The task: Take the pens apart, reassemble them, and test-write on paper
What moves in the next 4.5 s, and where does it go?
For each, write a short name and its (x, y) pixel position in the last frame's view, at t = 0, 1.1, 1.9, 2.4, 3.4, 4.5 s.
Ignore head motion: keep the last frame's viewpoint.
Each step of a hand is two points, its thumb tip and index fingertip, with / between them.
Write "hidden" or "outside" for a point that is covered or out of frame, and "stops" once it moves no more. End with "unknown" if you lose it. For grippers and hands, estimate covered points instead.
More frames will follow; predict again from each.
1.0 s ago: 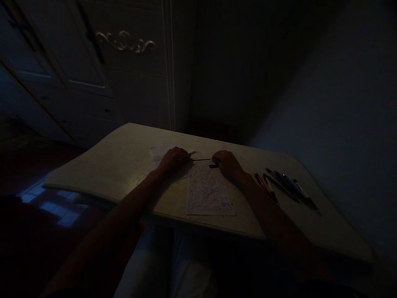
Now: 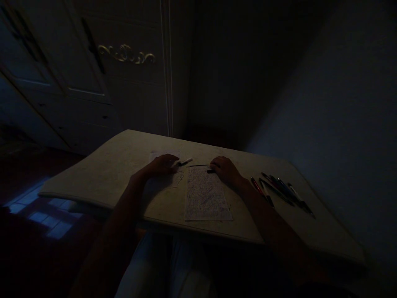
left hand: (175, 170)/(178, 160) (178, 165)/(178, 162) (177, 162)/(183, 158) (180, 165)/(189, 160) (184, 165)/(187, 165) (180, 162)/(185, 160)
right hand: (211, 165)/(210, 167) (213, 162)/(212, 165) (222, 164)/(220, 161) (221, 165)/(216, 163) (212, 164)/(210, 166) (205, 168)/(201, 163)

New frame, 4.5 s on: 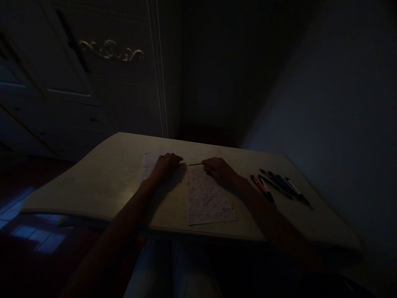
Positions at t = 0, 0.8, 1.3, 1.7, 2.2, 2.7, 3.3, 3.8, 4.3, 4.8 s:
thin ink refill: (196, 165) (198, 164) (198, 164) (199, 164) (199, 164) (202, 164) (203, 156) (206, 164) stops
clear pen barrel with dark end: (181, 162) (178, 161) (178, 162) (177, 161) (172, 164) stops
left hand: (178, 163)/(183, 161) (180, 166)/(183, 167) (183, 163)/(184, 163) (182, 162)/(183, 160) (193, 163)/(196, 161) (194, 162)/(199, 162) (192, 158)/(200, 157) (201, 163)/(204, 164) (208, 165)/(204, 167) (202, 161)/(198, 158)
right hand: (205, 169)/(200, 164) (209, 167)/(207, 169) (212, 166)/(209, 168) (213, 159)/(211, 160) (212, 161)/(210, 161) (214, 160)/(210, 158) stops

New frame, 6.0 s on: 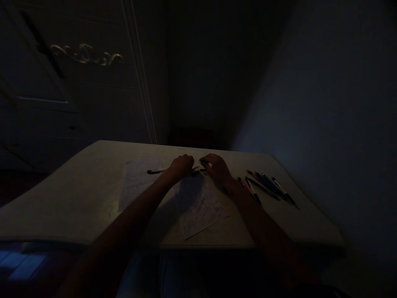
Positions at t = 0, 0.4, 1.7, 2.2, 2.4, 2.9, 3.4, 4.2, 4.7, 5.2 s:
thin ink refill: (195, 167) (195, 166) (196, 166) (196, 168) (198, 165) (200, 158) stops
left hand: (191, 170)/(190, 168) (188, 168)/(188, 171) (187, 170)/(189, 173) (190, 170)/(191, 173) (191, 163)/(192, 162) (188, 155)/(185, 157) (189, 161)/(187, 155) (187, 161)/(186, 148) stops
right hand: (201, 163)/(197, 162) (206, 159)/(202, 158) (202, 163)/(198, 159) (200, 166)/(194, 161) (205, 162)/(198, 157) (211, 157)/(205, 154) stops

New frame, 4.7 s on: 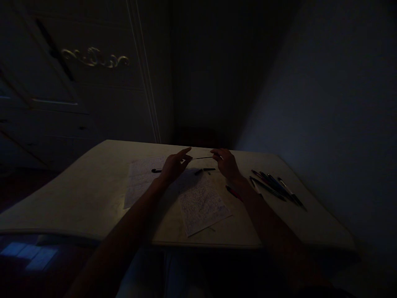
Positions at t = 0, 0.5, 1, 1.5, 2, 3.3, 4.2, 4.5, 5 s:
thin ink refill: (203, 157) (202, 158) (203, 158) (202, 160) (200, 163) (201, 160) (195, 165) stops
clear pen barrel with dark end: (158, 171) (158, 171) (158, 171) (158, 171) (158, 171) (164, 167) (176, 164) (176, 165) (179, 166)
left hand: (190, 160)/(191, 148) (189, 160)/(191, 149) (190, 162)/(193, 151) (191, 161)/(194, 152) (193, 161)/(196, 153) (167, 170)/(165, 169) (179, 165)/(181, 164) (179, 166)/(182, 166) (180, 168)/(184, 167)
right hand: (213, 156)/(208, 154) (214, 156)/(209, 154) (213, 157)/(208, 155) (209, 159)/(204, 156) (207, 165)/(203, 165) (208, 162)/(206, 164) (205, 167)/(200, 167) stops

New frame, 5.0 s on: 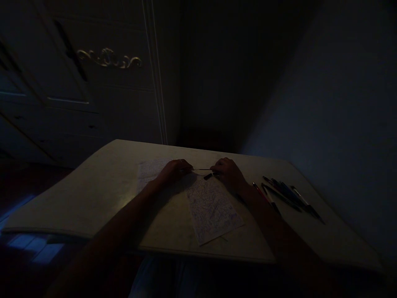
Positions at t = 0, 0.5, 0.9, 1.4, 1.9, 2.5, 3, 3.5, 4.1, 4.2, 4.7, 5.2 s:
thin ink refill: (202, 170) (200, 172) (199, 172) (200, 172) (194, 161) (195, 165) (197, 167) (198, 169) (198, 169) (198, 170) (199, 173) hidden
clear pen barrel with dark end: (189, 170) (192, 172) (190, 172) (191, 172) (181, 164) (182, 167) (185, 169) (185, 170) (185, 170) (185, 170) (190, 173) (195, 173)
black pen grip section: (218, 174) (218, 174) (218, 174) (218, 174) (218, 174) (218, 173) (218, 174) (213, 169) (211, 170) (210, 170) (205, 174) (203, 173)
left hand: (190, 171)/(193, 170) (192, 173)/(196, 174) (191, 173)/(196, 171) (190, 172)/(195, 171) (183, 164)/(186, 163) (186, 167)/(189, 167) (188, 169)/(192, 168) (188, 169)/(192, 168) (188, 170)/(192, 169) (188, 170)/(193, 170) (191, 174)/(196, 173) (194, 176)/(198, 171)
right hand: (215, 172)/(209, 171) (208, 175)/(203, 173) (205, 173)/(201, 167) (203, 171)/(201, 165) (220, 164)/(219, 165) (217, 173)/(215, 172) (221, 174)/(218, 175) (215, 172)/(212, 168) (213, 173)/(208, 169) (213, 173)/(208, 169) (206, 177)/(203, 174) (205, 175)/(201, 174)

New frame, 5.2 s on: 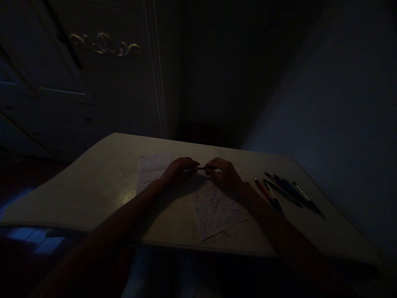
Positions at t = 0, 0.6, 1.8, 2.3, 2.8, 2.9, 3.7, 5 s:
clear pen barrel with dark end: (197, 168) (197, 165) (198, 158) (198, 159) (200, 159) (200, 159) (197, 158) (194, 158)
black pen grip section: (205, 168) (206, 168) (212, 160) (212, 161) (213, 160) (213, 159) (210, 159) (206, 159)
short black pen cap: (210, 172) (210, 172) (210, 172) (210, 172) (210, 172) (210, 172) (210, 172) (220, 158)
left hand: (195, 171)/(200, 166) (197, 167)/(201, 161) (190, 151)/(188, 156) (190, 155)/(189, 153) (193, 159)/(190, 154) (192, 153)/(190, 152) (192, 156)/(189, 153) (190, 156)/(187, 156)
right hand: (207, 170)/(203, 170) (205, 165)/(203, 170) (213, 159)/(212, 162) (213, 161)/(211, 163) (214, 160)/(212, 161) (214, 160)/(212, 161) (211, 163)/(212, 152) (218, 161)/(217, 159)

